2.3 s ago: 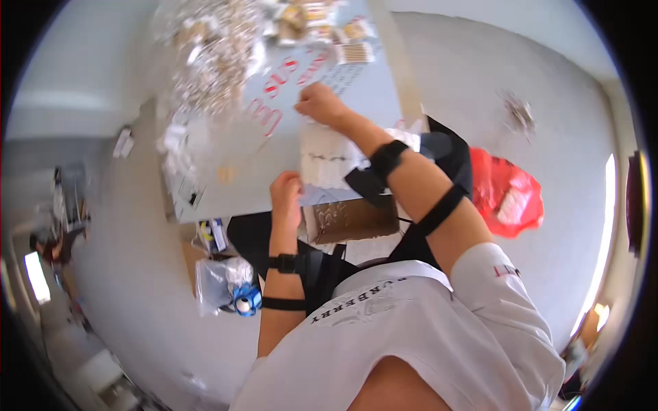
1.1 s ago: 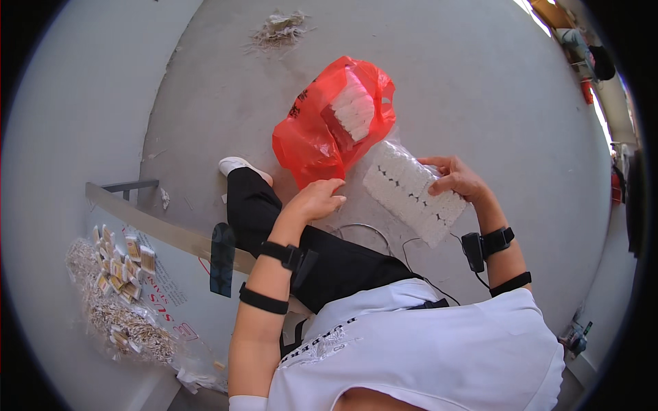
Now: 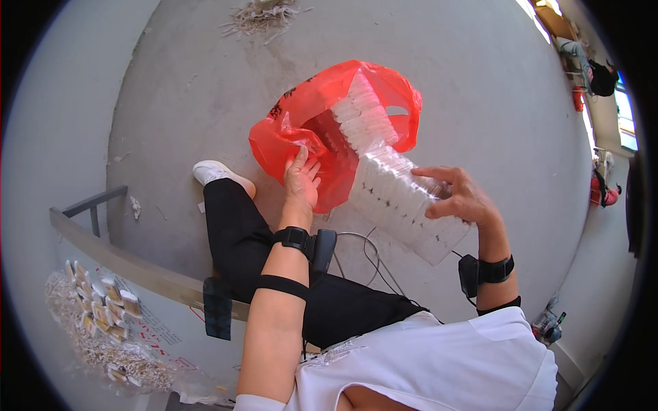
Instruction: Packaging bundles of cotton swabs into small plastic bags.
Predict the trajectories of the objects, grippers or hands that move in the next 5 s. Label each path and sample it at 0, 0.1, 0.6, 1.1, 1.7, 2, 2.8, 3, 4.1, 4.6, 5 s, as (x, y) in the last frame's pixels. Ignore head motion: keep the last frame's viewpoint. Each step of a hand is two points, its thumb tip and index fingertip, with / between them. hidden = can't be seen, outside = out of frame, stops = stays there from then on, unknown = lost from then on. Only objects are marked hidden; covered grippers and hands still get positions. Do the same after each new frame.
large wrapped block of swab packs: (409, 202) (408, 190) (333, 149) (304, 157) (279, 146) (279, 146) (294, 151) (285, 146) (243, 149) (229, 240) hidden
red plastic bag: (334, 128) (337, 127) (339, 129) (322, 134) (320, 135) (326, 131) (327, 134) (324, 135) (323, 128) (317, 138) (319, 128)
left hand: (301, 148)/(300, 154) (307, 144)/(313, 143) (273, 167)/(277, 165) (268, 181)/(271, 171) (245, 170)/(244, 154) (243, 156)/(238, 138) (244, 164)/(256, 158) (231, 162)/(243, 157) (208, 158)/(221, 143) (206, 254)/(210, 233) (157, 361)/(154, 359)
right hand: (434, 216)/(414, 177) (435, 196)/(413, 162) (346, 157)/(344, 140) (295, 138)/(299, 128) (331, 126)/(337, 89) (347, 130)/(365, 83) (283, 143)/(296, 116) (289, 154)/(293, 120) (286, 144)/(289, 136) (341, 90)/(339, 80) (141, 271)/(128, 255)

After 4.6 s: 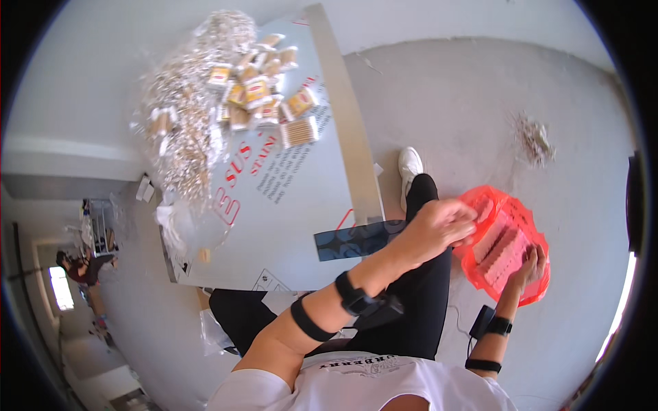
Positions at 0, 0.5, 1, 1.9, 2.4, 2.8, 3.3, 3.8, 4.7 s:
small cotton swab pack: (299, 132) (299, 132) (293, 135) (269, 171) (271, 173) (262, 195) (267, 196) (262, 193) (260, 211)
small cotton swab pack: (299, 103) (299, 103) (294, 112) (272, 150) (271, 151) (271, 151) (271, 151) (271, 151) (289, 178)
small cotton swab pack: hidden hidden hidden (260, 186) (260, 186) (258, 186) (269, 201) (265, 202) (262, 204)
left hand: (469, 224)/(471, 217) (212, 173)/(210, 167) (175, 130)/(160, 104) (168, 142)/(159, 133) (230, 186)/(225, 171) (270, 187)/(243, 168) (279, 208)/(267, 205) (277, 205)/(264, 194) (284, 208)/(272, 190)
right hand: (532, 243)/(535, 238) (376, 146)/(380, 126) (317, 150)/(306, 105) (297, 180)/(300, 138) (310, 172)/(312, 157) (302, 173)/(305, 155) (306, 199)/(299, 182) (310, 183)/(304, 165) (305, 191)/(301, 166)

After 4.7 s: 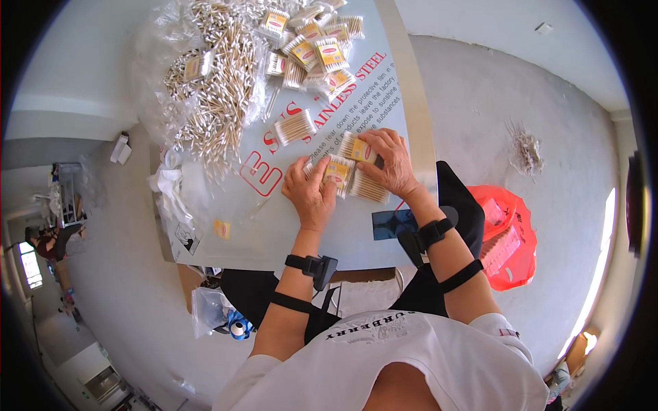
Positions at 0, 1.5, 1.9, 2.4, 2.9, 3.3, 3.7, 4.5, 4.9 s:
small cotton swab pack: (358, 149) (358, 149) (361, 154) (358, 152) (362, 157) (372, 159) stops
small cotton swab pack: (294, 127) hidden (312, 143) (328, 143) stops
small cotton swab pack: hidden (312, 133) (328, 164) (285, 151) (297, 167) (316, 164) (317, 165) (317, 164) (309, 176)
small cotton swab pack: (330, 53) (330, 53) (330, 53) (337, 50) (340, 55) (340, 55) (331, 57) (361, 100) (378, 127)
small cotton swab pack: (301, 51) (301, 51) (301, 51) (301, 51) (301, 51) (301, 51) (301, 51) (311, 62) (338, 95)
left hand: (333, 179)/(323, 157) (316, 148)/(305, 119) (349, 182)/(321, 138) (301, 161)/(281, 143) (312, 173)/(285, 152) (333, 174)/(309, 147) (332, 174)/(309, 151) (333, 176)/(309, 152) (320, 145)/(291, 122)
right hand: (363, 164)/(363, 137) (367, 157)/(365, 141) (359, 146)/(364, 124) (326, 68)/(345, 33) (368, 168)/(362, 146) (355, 123)/(370, 88) (317, 89)/(316, 49) (306, 85)/(325, 57) (338, 113)/(339, 89)

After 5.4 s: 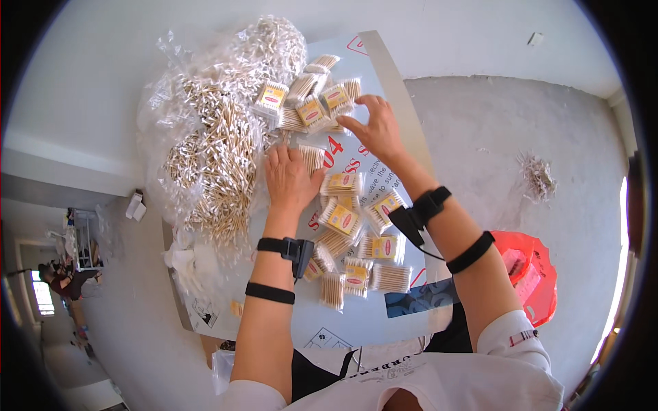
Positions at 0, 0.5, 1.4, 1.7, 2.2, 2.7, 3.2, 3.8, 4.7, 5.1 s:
clear plastic bag: hidden hidden hidden hidden hidden hidden (215, 300) (260, 315) (337, 313) (366, 318)
crumpled white tissue: (185, 271) (185, 271) (185, 271) (185, 271) (185, 271) (185, 271) (185, 271) (185, 271) (263, 278) (225, 269)
small cotton swab pack: (391, 278) (391, 278) (391, 278) (391, 278) (391, 278) (391, 278) (382, 261) (371, 243) stops
small cotton swab pack: (357, 275) (357, 275) (357, 275) (357, 275) (357, 275) (357, 275) (354, 272) (338, 248) stops
small cotton swab pack: (332, 290) (332, 290) (332, 290) (332, 290) (332, 290) (332, 290) (327, 285) (312, 260) stops
small cotton swab pack: (311, 157) (321, 173) (309, 178) (310, 179) (311, 178) (311, 179) hidden hidden hidden hidden
small cotton swab pack: (311, 112) (314, 110) (337, 169) (337, 169) (337, 169) (337, 169) (337, 169) hidden hidden hidden
small cotton swab pack: (336, 99) (331, 103) (333, 134) (333, 134) (333, 134) (333, 134) (333, 134) hidden hidden hidden
small cotton swab pack: (352, 89) (352, 89) (352, 123) stops
left hand: (322, 172)/(299, 157) (322, 192)/(303, 163) (318, 196)/(298, 167) (319, 197)/(300, 169) (321, 196)/(303, 167) (323, 196)/(299, 163) (356, 286)/(337, 262) (228, 301)/(217, 301) (300, 302)/(274, 283) (267, 287)/(245, 278)
right hand: (338, 125)/(357, 101) (310, 121)/(329, 86) (334, 116)/(341, 102) (299, 99)/(307, 75) (313, 89)/(330, 71) (359, 179)/(369, 137) (392, 267)/(391, 233) (391, 291)/(387, 277) (367, 291)/(356, 286) (393, 290)/(372, 295)

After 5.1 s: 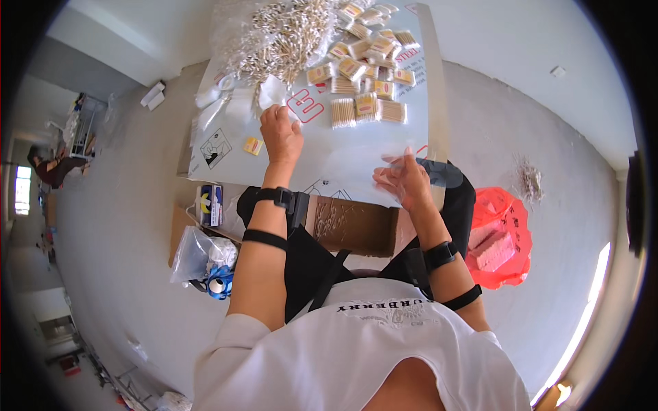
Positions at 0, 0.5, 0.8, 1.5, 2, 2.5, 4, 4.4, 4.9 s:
clear plastic bag: (378, 166) (375, 199) (376, 181) (375, 168) (392, 158) (392, 177) (388, 189) (370, 212) (363, 187)
crumpled white tissue: (272, 95) (286, 107) stops
left hand: (298, 123)/(287, 106) (334, 180)/(332, 188) (321, 152)/(324, 158) (343, 168)/(341, 145) (400, 210)/(409, 191) (371, 201)/(371, 186) (369, 193)/(361, 196) (369, 202)/(364, 204) (375, 199)/(374, 198)
right hand: (407, 147)/(384, 157) (395, 181)/(390, 185) (410, 173)/(426, 159) (409, 193)/(414, 194) (410, 182)/(400, 189) (383, 182)/(379, 185) (376, 196)/(374, 200) (373, 205)/(370, 211) (384, 194)/(381, 200)

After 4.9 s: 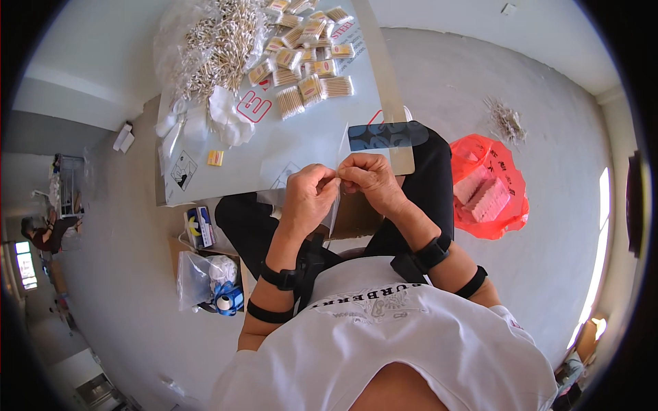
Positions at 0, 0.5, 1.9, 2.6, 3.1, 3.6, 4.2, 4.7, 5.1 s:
clear plastic bag: (314, 170) (308, 161) (301, 115) (391, 105) (361, 119) (378, 122) (363, 118) (366, 121) (371, 116)
small cotton swab pack: (290, 101) (290, 101) (290, 101) (290, 101) (290, 101) (290, 101) (278, 101) (300, 124) (344, 142)
left hand: (333, 178)/(331, 177) (319, 178)/(319, 183) (298, 162)/(284, 131) (426, 157)/(428, 110) (363, 152)/(359, 107) (319, 152)/(323, 148) (290, 111)/(276, 111) (292, 131)/(285, 113) (343, 157)/(342, 132)
right hand: (341, 170)/(340, 177) (331, 174)/(332, 181) (312, 182)/(323, 173) (299, 187)/(310, 181) (322, 190)/(329, 185) (358, 156)/(366, 160) (362, 146)/(370, 150) (376, 142)/(371, 127) (376, 132)/(377, 127)

